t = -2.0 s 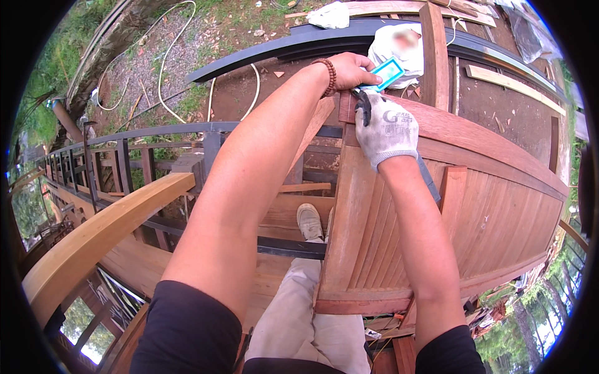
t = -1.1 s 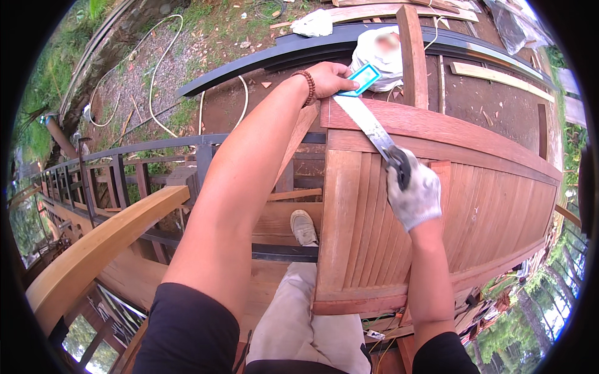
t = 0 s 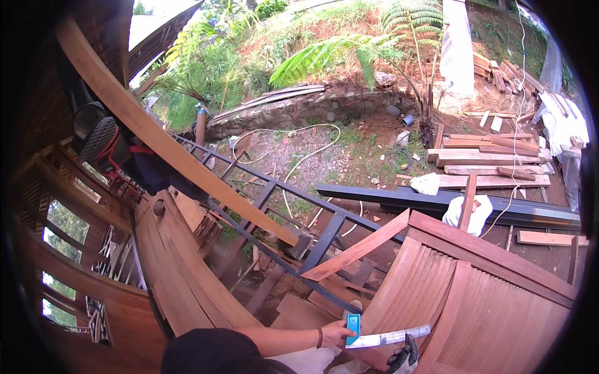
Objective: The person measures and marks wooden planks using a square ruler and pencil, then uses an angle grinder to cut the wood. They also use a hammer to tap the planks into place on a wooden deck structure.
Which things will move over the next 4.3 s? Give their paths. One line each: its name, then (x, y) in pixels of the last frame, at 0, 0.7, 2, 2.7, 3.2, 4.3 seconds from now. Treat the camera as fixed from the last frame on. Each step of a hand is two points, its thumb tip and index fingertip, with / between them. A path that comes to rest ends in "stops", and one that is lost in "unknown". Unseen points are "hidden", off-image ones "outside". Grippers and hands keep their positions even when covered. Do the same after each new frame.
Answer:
try square with blue handle: (373, 340) (449, 344) stops
left hand: (357, 333)/(363, 325) outside outside outside outside outside

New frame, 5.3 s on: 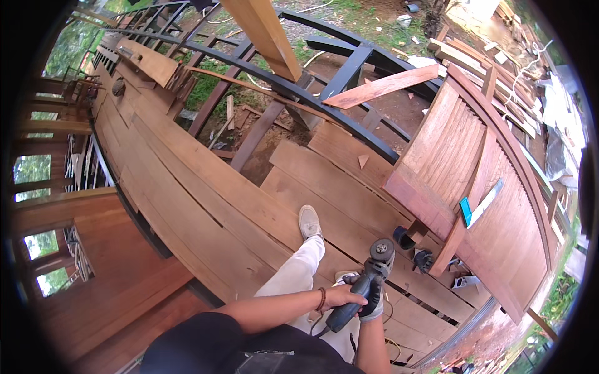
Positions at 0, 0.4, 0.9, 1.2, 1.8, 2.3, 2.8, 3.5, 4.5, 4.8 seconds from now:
angle grinder: (362, 285) (389, 252) (420, 240) (439, 236) (419, 242) (406, 235) (392, 237) (355, 228) (351, 237) (353, 232)
left hand: (365, 301)/(365, 301) (363, 289)/(359, 277) (386, 271)/(380, 258) (401, 262)/(395, 242) (280, 44)/(274, 37) (303, 121)/(295, 122) (262, 128)/(257, 130) (312, 92)/(305, 93) unknown
right hand: (377, 280)/(362, 271) (407, 257)/(389, 239) (428, 253)/(413, 234) (439, 238)/(427, 231) (415, 240)/(416, 242) (400, 238)/(401, 237) (390, 235)/(392, 235) (350, 234)/(354, 237) (348, 244)/(350, 245) (348, 238)/(352, 241)

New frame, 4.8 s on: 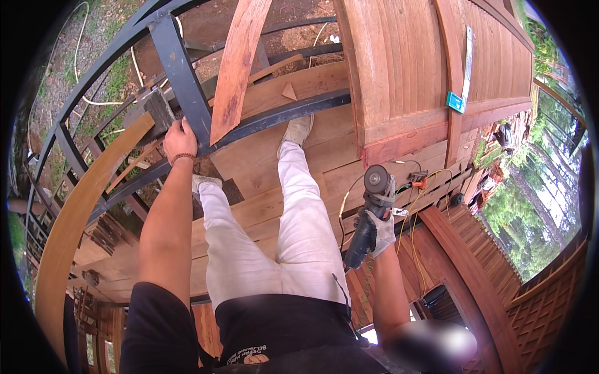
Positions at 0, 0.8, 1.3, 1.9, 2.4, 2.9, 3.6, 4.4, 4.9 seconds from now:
angle grinder: (370, 217) (378, 204) (384, 193) (378, 203) (371, 211) (409, 235) (526, 87) outside outside
left hand: (184, 118)/(182, 124) (186, 119)/(184, 124) (186, 119)/(184, 123) (188, 119)/(186, 121) (192, 117)/(189, 122) (232, 116)/(222, 109) (368, 72)/(329, 76) (377, 74)/(337, 77) (378, 76)/(335, 76)
right hand: (365, 211)/(369, 205) (375, 196)/(377, 192) (382, 183)/(384, 181) (374, 193)/(377, 191) (365, 203)/(371, 200) (406, 231)/(411, 229) (523, 84)/(519, 76) outside outside

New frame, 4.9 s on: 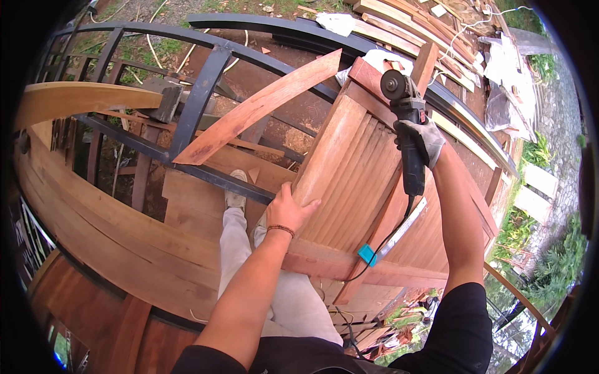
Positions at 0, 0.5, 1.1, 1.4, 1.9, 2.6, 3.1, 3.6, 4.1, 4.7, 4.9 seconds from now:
angle grinder: (407, 129) (423, 141) (411, 131) (411, 130) (411, 129) (411, 131) (410, 121) (407, 111) (405, 99) (410, 127) (408, 164)
left hand: (317, 202)/(288, 183) (356, 276)/(356, 262) (372, 293)/(369, 290) (334, 253)/(331, 247) (327, 258)/(323, 247) (327, 258)/(323, 247) (329, 258)/(324, 248) (329, 257)/(324, 248) (332, 255)/(325, 248) (328, 252)/(324, 245) (321, 261)/(321, 256)
right hand: (399, 123)/(403, 119) (414, 127)/(415, 129) (399, 127)/(406, 125) (398, 126)/(404, 122) (398, 127)/(403, 119) (399, 128)/(406, 121) (399, 119)/(404, 115) (394, 109)/(401, 107) (392, 94)/(398, 94) (397, 126)/(403, 121) (398, 162)/(403, 157)

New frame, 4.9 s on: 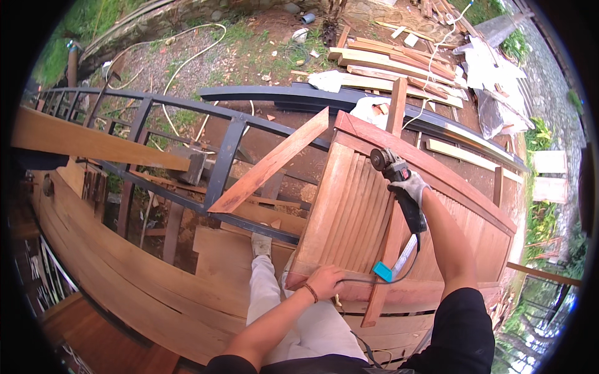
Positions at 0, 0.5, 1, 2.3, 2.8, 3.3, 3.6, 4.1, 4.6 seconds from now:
angle grinder: (401, 187) (359, 304) (343, 344) (395, 309) (394, 307) (393, 308) (394, 309) hidden hidden
left hand: (342, 286)/(342, 281) (347, 335)/(347, 325) (313, 366)/(315, 352) (424, 299)/(442, 278) (422, 299)/(441, 280) (421, 301)/(440, 282) (420, 302)/(438, 283) (421, 302)/(439, 283) (424, 304)/(439, 286)
right hand: (391, 187)/(396, 182) (370, 300)/(360, 295) (336, 348)/(337, 342) (393, 306)/(392, 314) (388, 306)/(394, 315) (388, 305)/(394, 314) (388, 306)/(395, 315) (401, 289)/(407, 292) (400, 291)/(405, 292)

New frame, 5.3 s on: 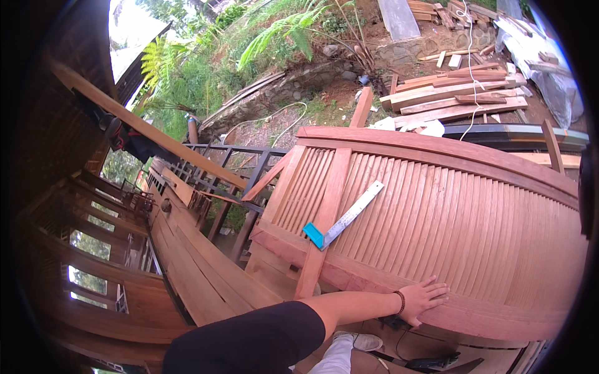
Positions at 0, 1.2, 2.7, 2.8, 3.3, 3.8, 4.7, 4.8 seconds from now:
hand saw: hidden (344, 177) (331, 161) (330, 156) (329, 155) (329, 147) (325, 123) (325, 122)
left hand: (418, 324)/(446, 297) (302, 191)/(285, 187) (298, 191)/(281, 190) (298, 192)/(281, 190) (298, 193)/(282, 192) (299, 192)/(283, 190) (302, 192)/(286, 189) (304, 190)/(287, 187)
right hand: outside/(450, 372) (324, 220)/(335, 222) (318, 174)/(322, 174) (318, 169)/(322, 168) (316, 169)/(320, 170) (317, 157)/(321, 159) (311, 135)/(318, 137) (309, 125)/(317, 127)

